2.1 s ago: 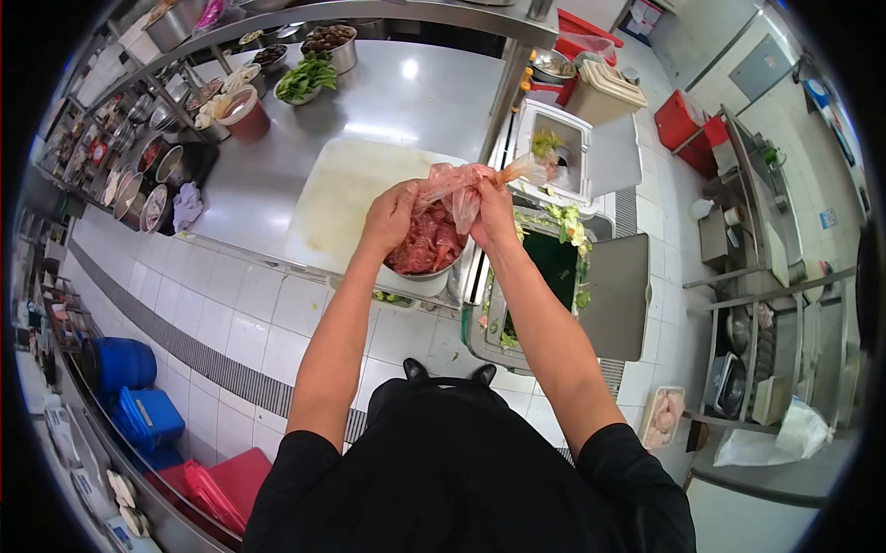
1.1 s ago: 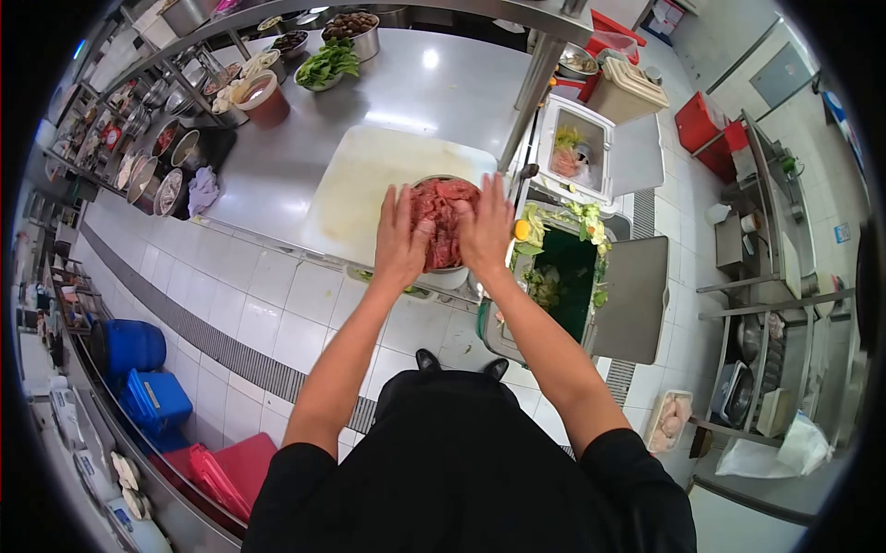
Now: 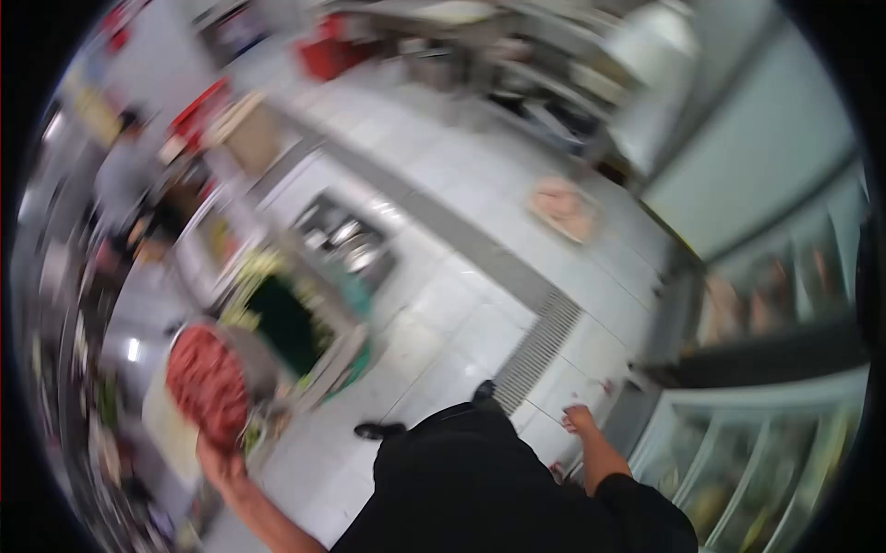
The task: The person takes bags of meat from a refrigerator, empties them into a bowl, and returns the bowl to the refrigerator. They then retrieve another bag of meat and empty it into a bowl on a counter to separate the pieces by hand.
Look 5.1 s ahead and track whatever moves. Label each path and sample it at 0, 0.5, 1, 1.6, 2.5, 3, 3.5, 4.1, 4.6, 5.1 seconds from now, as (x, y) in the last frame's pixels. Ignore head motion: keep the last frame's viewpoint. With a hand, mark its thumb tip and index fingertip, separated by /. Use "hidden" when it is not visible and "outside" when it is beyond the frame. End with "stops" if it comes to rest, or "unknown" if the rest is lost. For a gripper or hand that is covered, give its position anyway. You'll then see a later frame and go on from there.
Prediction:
steel pot heaped with red meat: (212, 379) (474, 207) (707, 209) (816, 277) (824, 295) (824, 295) hidden hidden hidden hidden
left hand: (197, 422)/(202, 406) (439, 208)/(439, 210) (689, 195)/(688, 199) (809, 259)/(806, 264) (732, 270)/(728, 269) (676, 287)/(674, 287) (640, 395)/(638, 392) outside outside outside
right hand: (562, 410)/(563, 412) (633, 374)/(629, 377) (639, 420)/(631, 421) (655, 395)/(650, 395) (592, 325)/(582, 326) (518, 301)/(516, 297) (461, 427)/(456, 424) (419, 394)/(419, 388) (339, 475)/(347, 470) (229, 550)/(227, 544)

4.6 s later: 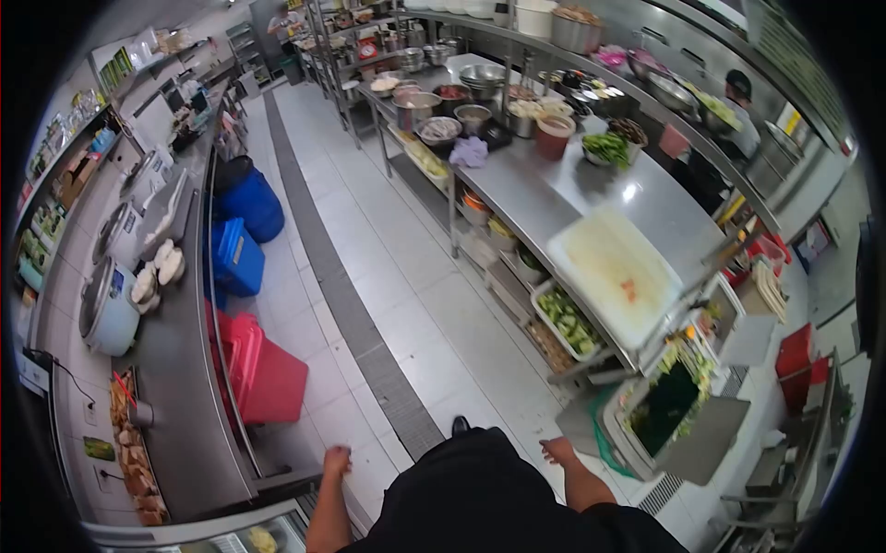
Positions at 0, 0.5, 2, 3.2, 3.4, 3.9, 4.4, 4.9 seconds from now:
left hand: (347, 448)/(349, 451) (342, 425)/(347, 427) (327, 177)/(327, 183) (447, 83)/(453, 83) (448, 82)/(452, 83) (453, 80)/(457, 80) (443, 79)/(448, 80) (444, 78)/(453, 77)
right hand: (538, 443)/(541, 451) (443, 250)/(448, 249) (457, 88)/(460, 88) (451, 87)/(452, 84) (448, 81)/(451, 77) (454, 78)/(456, 79) (449, 85)/(451, 87) (448, 81)/(450, 82)

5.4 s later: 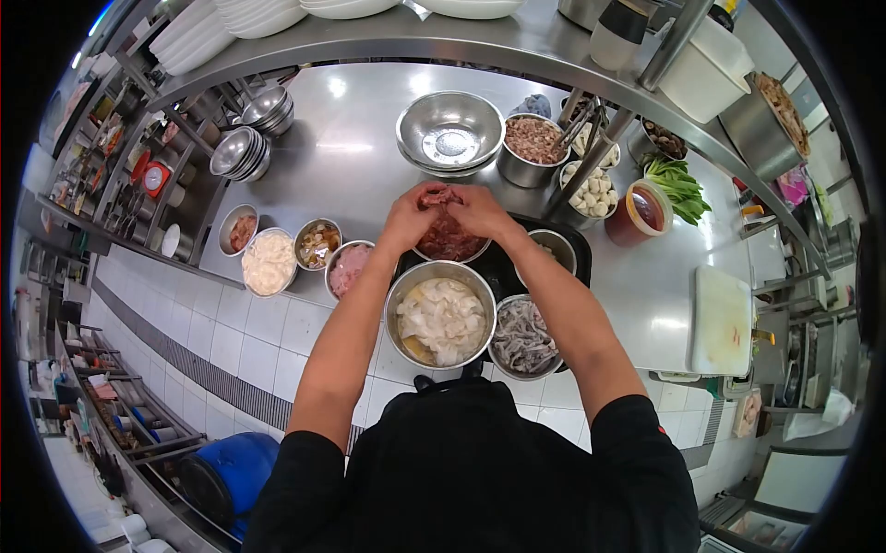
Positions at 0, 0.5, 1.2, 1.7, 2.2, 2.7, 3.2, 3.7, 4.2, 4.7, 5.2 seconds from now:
left hand: (439, 205)/(442, 185) (438, 206)/(440, 187) (439, 207)/(444, 201) (439, 225)/(439, 209) (433, 207)/(436, 192) (442, 222)/(445, 194) (442, 210)/(437, 192) (442, 225)/(446, 201) (442, 210)/(444, 195) (440, 220)/(443, 208) (436, 205)/(443, 196)
right hand: (450, 202)/(447, 196) (446, 210)/(437, 197) (449, 200)/(441, 196) (464, 222)/(458, 209) (459, 218)/(457, 197) (450, 229)/(446, 207) (440, 229)/(446, 204) (457, 232)/(456, 205) (458, 218)/(455, 200) (452, 229)/(446, 206) (449, 213)/(447, 188)

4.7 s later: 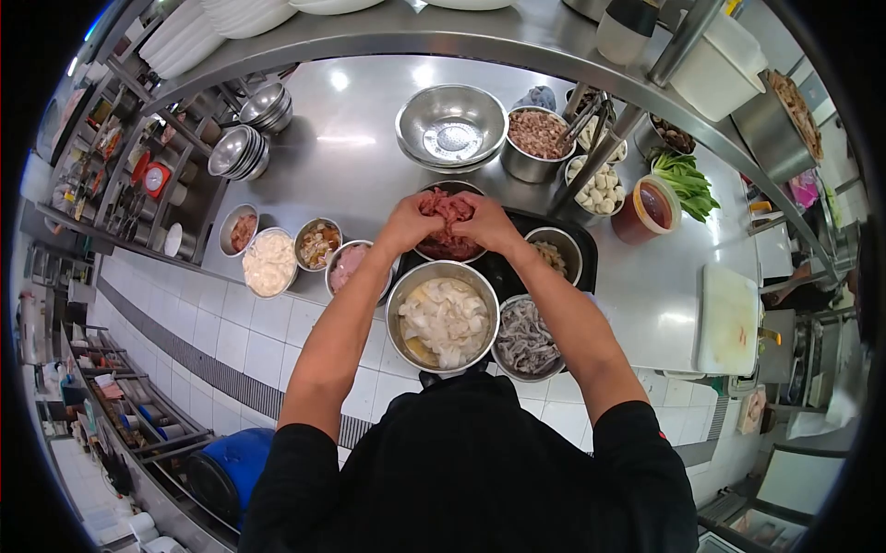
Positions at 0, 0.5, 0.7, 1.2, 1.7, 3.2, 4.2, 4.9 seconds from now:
left hand: (442, 220)/(445, 208) (437, 205)/(444, 195) (437, 207)/(445, 198) (438, 203)/(445, 197) (442, 203)/(448, 196) (404, 225)/(407, 204) (442, 199)/(438, 185) (431, 196)/(435, 187)
right hand: (453, 229)/(447, 206) (450, 213)/(448, 187) (446, 219)/(444, 197) (447, 208)/(441, 196) (457, 203)/(446, 193) (445, 214)/(445, 205) (447, 210)/(444, 187) (458, 204)/(448, 185)

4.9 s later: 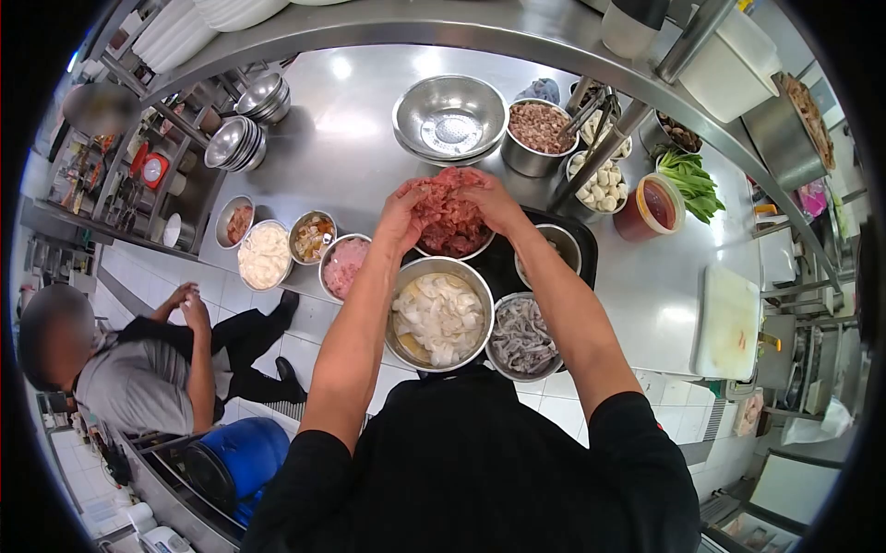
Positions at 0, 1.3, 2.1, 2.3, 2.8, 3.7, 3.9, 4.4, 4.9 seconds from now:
bunch of red meat slices: (446, 206) (447, 219) (450, 215) (448, 208) (444, 218) (447, 227) stops
clump of pale brownish meat scraps: hidden hidden hidden hidden (440, 225) (437, 197) (453, 196) (465, 199) (465, 200)
left hand: (426, 191)/(430, 180) (425, 209)/(434, 198) (425, 212)/(433, 203) (426, 208)/(430, 204) (415, 214)/(422, 204) (431, 193)/(436, 185) (431, 213)/(431, 201) (439, 211)/(439, 201) (437, 185)/(439, 182)
right hand: (454, 199)/(444, 179) (465, 221)/(458, 211) (472, 215)/(471, 210) (455, 239)/(453, 235) (450, 233)/(444, 226) (438, 201)/(440, 175) (453, 186)/(449, 174) (477, 186)/(468, 176) (466, 192)/(464, 178)

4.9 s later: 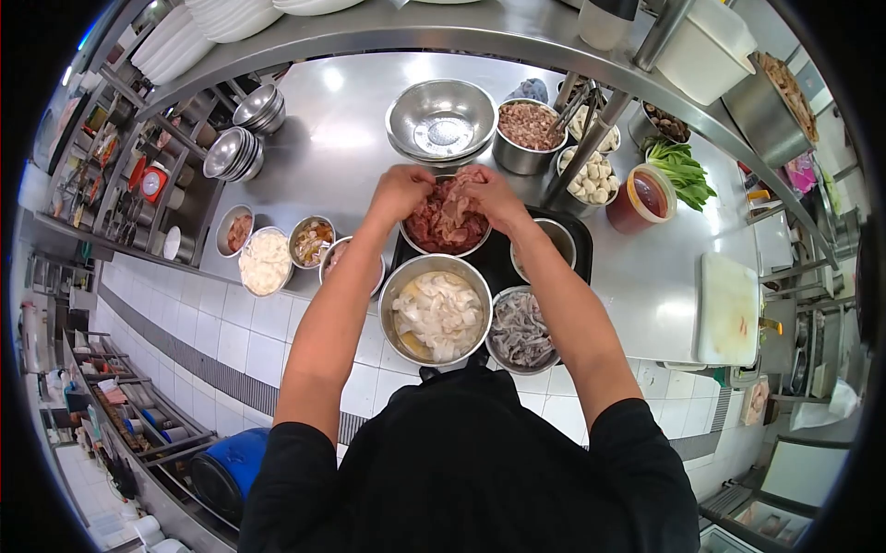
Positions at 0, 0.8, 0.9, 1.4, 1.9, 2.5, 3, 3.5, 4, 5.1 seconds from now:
bunch of red meat slices: (440, 231) (440, 231) (440, 231) (440, 231) (440, 231) (440, 231) (439, 214) (438, 207) (436, 215) (450, 216)
clump of pale brownish meat scraps: (458, 198) (454, 200) (448, 202) (495, 199) (817, 305) hidden hidden hidden hidden hidden
left hand: (431, 184)/(433, 182) (451, 187)/(448, 186) (446, 184)/(447, 181) (425, 188)/(425, 191) (418, 201)/(420, 199) (430, 196)/(433, 197) (400, 217)/(404, 202) (404, 223)/(407, 205) (403, 223)/(408, 203) (417, 207)/(421, 204)
right hand: (459, 190)/(457, 176) (451, 200)/(448, 185) (449, 199)/(445, 181) (499, 197)/(496, 180) (832, 312)/(819, 296) (713, 307)/(709, 303) (451, 240)/(454, 234) (439, 236)/(443, 228) (448, 225)/(439, 219) (449, 223)/(439, 212)

